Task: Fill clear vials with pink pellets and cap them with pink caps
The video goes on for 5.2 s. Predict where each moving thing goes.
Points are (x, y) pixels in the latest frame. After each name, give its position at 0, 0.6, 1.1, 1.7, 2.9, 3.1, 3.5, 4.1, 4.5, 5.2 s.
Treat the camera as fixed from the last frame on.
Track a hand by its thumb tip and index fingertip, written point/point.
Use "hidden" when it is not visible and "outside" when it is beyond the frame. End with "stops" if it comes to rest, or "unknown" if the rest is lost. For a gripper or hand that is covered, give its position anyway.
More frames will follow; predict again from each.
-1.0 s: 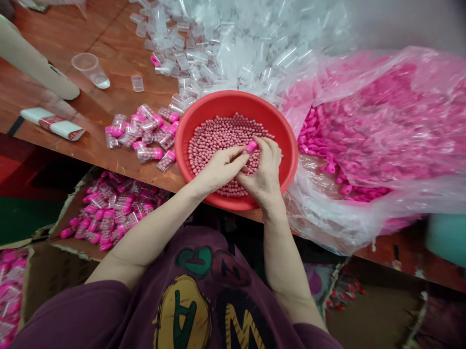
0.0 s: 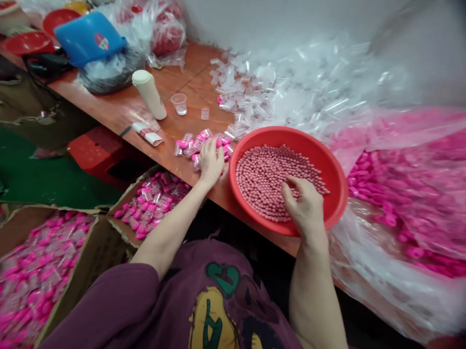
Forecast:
handful of empty clear vials: hidden hidden (250, 112) (272, 189) stops
left hand: (219, 148)/(220, 139) (244, 142)/(245, 117) (255, 123)/(255, 106) (219, 114)/(213, 108) (248, 137)/(248, 135) (255, 120)/(257, 114) (248, 144)/(256, 132) (270, 139)/(278, 126) (277, 119)/(285, 105) unknown
right hand: (282, 184)/(281, 177) (301, 200)/(295, 195) (293, 204)/(289, 199) (291, 205)/(287, 201) (293, 203)/(289, 199) (293, 202)/(289, 198) (292, 202)/(288, 198) (295, 202)/(291, 198) (296, 203)/(291, 198) (284, 200)/(287, 201)

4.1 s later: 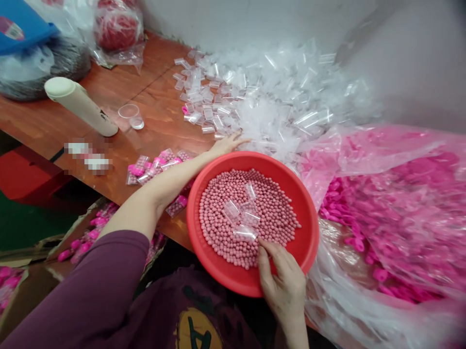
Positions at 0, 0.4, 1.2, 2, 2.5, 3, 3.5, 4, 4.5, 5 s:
clear plastic vial: hidden hidden hidden hidden hidden hidden (286, 234) (265, 240) (247, 244) (249, 243)
pink flip-top cap: hidden hidden hidden hidden hidden hidden hidden (370, 245) (259, 229) (266, 227)
left hand: (241, 156)/(249, 141) (245, 138)/(253, 121) unknown
right hand: (262, 249)/(258, 241) (262, 248)/(258, 241) (252, 240)/(257, 235) (252, 241)/(251, 235) (253, 241)/(249, 233) (255, 250)/(247, 246) (358, 243)/(355, 236) (366, 240)/(364, 231) (269, 244)/(261, 229) (277, 242)/(268, 228)

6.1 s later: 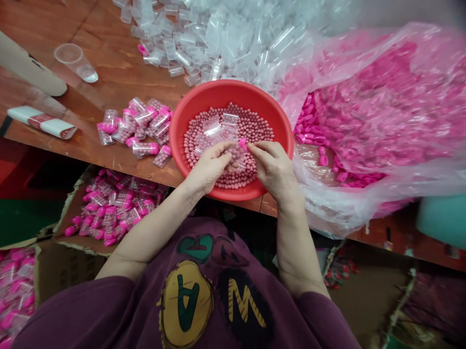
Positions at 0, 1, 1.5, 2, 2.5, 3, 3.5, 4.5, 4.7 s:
clear plastic vial: (236, 154) (232, 150) (233, 150) (239, 159) (234, 154) (236, 155) (133, 117) hidden hidden
pink flip-top cap: (243, 144) (237, 138) (237, 140) (249, 156) (242, 144) (243, 147) (139, 117) hidden hidden
clear plastic vial: hidden hidden hidden hidden hidden hidden (232, 165) (257, 148) (245, 145)
left hand: (235, 156)/(240, 145) (243, 147)/(238, 143) (241, 146)/(237, 141) (253, 155)/(246, 152) (242, 146)/(240, 150) (246, 158)/(247, 146) (160, 110)/(152, 100) (261, 164)/(261, 144) (248, 154)/(252, 137)
right hand: (255, 155)/(245, 146) (246, 142)/(241, 137) (245, 145)/(238, 137) (259, 133)/(244, 127) (219, 167)/(243, 131) (237, 159)/(239, 135) (240, 151)/(239, 149) (254, 152)/(251, 145) (232, 165)/(228, 162)

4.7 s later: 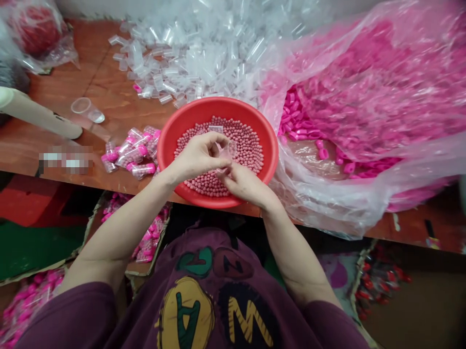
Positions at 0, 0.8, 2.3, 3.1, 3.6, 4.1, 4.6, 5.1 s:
clear plastic vial: (224, 153) (255, 153) (218, 167) (211, 165) (214, 160) (213, 166) stops
left hand: (227, 161)/(229, 145) (257, 162)/(261, 158) (220, 165)/(227, 159) (218, 164)/(219, 161) (218, 160)/(220, 156) (215, 154)/(217, 160) (225, 165)/(224, 163) (216, 154)/(218, 159)
right hand: (217, 173)/(214, 170) (309, 141)/(303, 139) (233, 157)/(228, 157) (228, 161)/(221, 159) (221, 155)/(221, 151) (222, 161)/(213, 156) (216, 144)/(213, 135) (203, 183)/(214, 146)

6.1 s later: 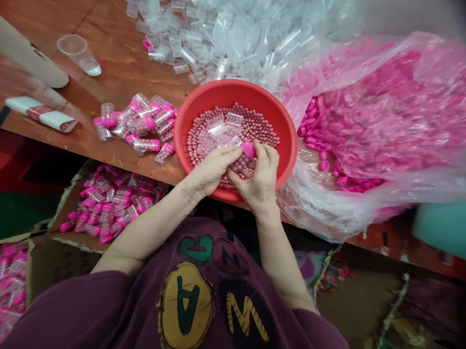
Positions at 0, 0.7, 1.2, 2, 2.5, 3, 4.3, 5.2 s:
clear plastic vial: (240, 160) (152, 93) hidden hidden hidden hidden hidden hidden
pink flip-top cap: (249, 149) (156, 81) hidden hidden hidden hidden hidden hidden
clear plastic vial: hidden hidden (235, 146) (249, 148) (249, 155) (249, 164) (243, 157) (248, 154)
left hand: (250, 148)/(251, 155) (165, 84)/(166, 76) (225, 151)/(225, 156) (234, 162)/(245, 158) (242, 176)/(246, 178) (255, 169)/(255, 166) (250, 148)/(247, 149) (258, 156)/(251, 150)
right hand: (228, 167)/(251, 138) (235, 162)/(258, 132) (271, 154)/(269, 143) (254, 151)/(253, 139) (323, 175)/(315, 169) (284, 165)/(278, 155) (323, 145)/(318, 147) (265, 148)/(269, 141)

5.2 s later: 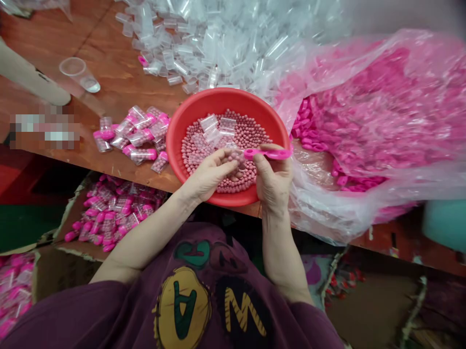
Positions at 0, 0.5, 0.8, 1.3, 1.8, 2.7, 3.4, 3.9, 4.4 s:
clear plastic vial: (237, 159) (235, 164) (234, 166) (232, 165) (237, 167) (152, 113) hidden hidden hidden
pink flip-top cap: (255, 153) (242, 157) (241, 160) (238, 160) (242, 162) (160, 105) hidden hidden hidden
clear plastic vial: hidden hidden hidden hidden hidden (234, 163) (247, 160) (257, 163) (269, 167)
left hand: (246, 161)/(241, 155) (245, 164)/(243, 157) (247, 166)/(242, 161) (245, 165)/(240, 161) (250, 168)/(245, 162) (173, 109)/(160, 99) (236, 162)/(239, 164) (241, 173)/(239, 177) (270, 172)/(271, 166)
right hand: (253, 153)/(258, 145) (248, 163)/(245, 158) (246, 167)/(242, 164) (243, 169)/(237, 165) (249, 168)/(249, 154) (245, 145)/(247, 133) (244, 170)/(240, 154) (324, 158)/(315, 152) (316, 153)/(316, 148)

